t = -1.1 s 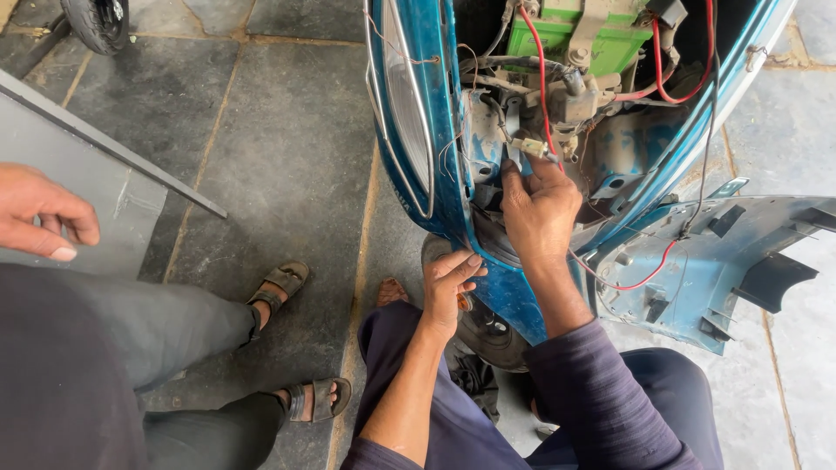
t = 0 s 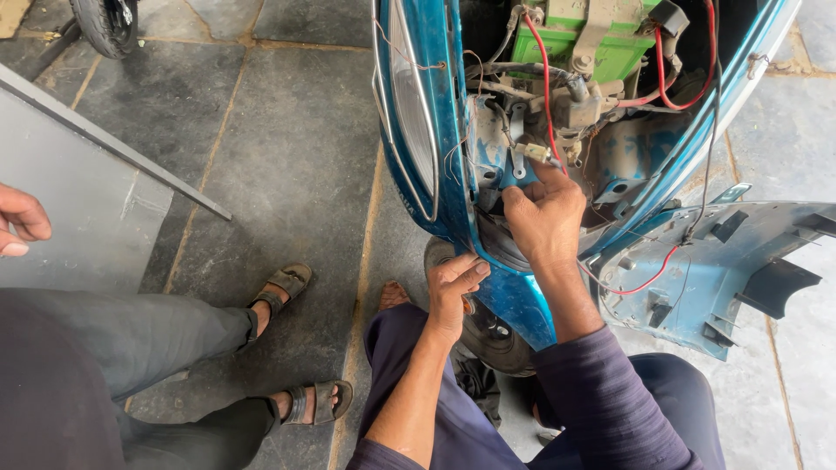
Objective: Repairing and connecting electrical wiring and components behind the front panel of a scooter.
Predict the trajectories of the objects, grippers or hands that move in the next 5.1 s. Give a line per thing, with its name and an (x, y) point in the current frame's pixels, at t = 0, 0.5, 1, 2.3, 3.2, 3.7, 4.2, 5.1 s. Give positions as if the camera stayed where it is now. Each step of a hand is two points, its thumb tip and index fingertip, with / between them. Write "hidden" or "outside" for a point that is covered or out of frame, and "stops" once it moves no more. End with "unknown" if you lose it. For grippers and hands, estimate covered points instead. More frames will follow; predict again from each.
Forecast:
left hand: (484, 263)/(490, 254) (485, 264)/(493, 260) (487, 264)/(494, 254) (483, 265)/(490, 259) (491, 269)/(499, 266) (495, 268)/(504, 265) (499, 276)/(509, 258) (496, 268)/(505, 258)
right hand: (516, 191)/(528, 157) (516, 192)/(529, 157) (517, 193)/(528, 156) (511, 190)/(522, 176) (520, 184)/(523, 174) (531, 170)/(523, 172) (529, 174)/(523, 170) (523, 168)/(528, 181)

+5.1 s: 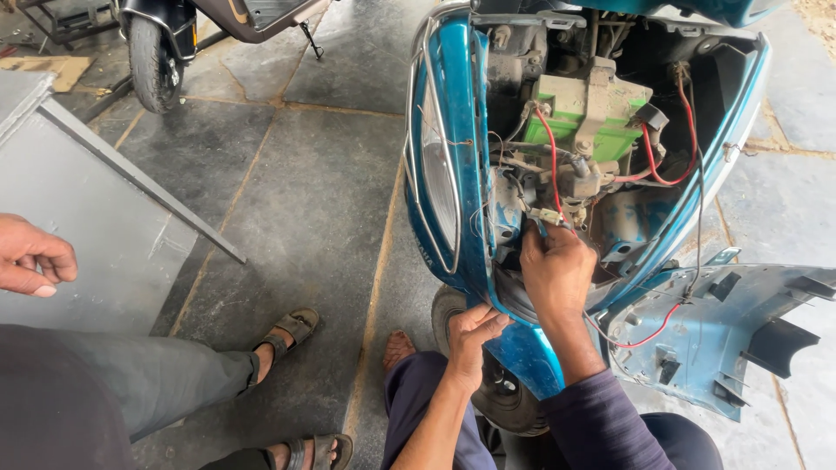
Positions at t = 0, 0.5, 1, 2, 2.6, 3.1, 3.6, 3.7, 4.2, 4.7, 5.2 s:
silver metal bracket strip: (532, 218) (530, 216) (527, 222) (537, 217) (523, 215) (518, 205) stops
left hand: (505, 314)/(513, 305) (508, 319)/(511, 301) (508, 311)/(499, 322) (511, 308)/(499, 289) (509, 310)/(498, 294) (507, 309)/(493, 297) stops
right hand: (533, 223)/(536, 235) (532, 220)/(538, 228) (529, 228)/(534, 228) (547, 245)/(550, 236) (520, 222)/(528, 219) (524, 220)/(532, 215) (519, 233)/(528, 215) (518, 230)/(527, 214) (517, 230)/(523, 216) (524, 217)/(530, 208) (513, 240)/(521, 218)

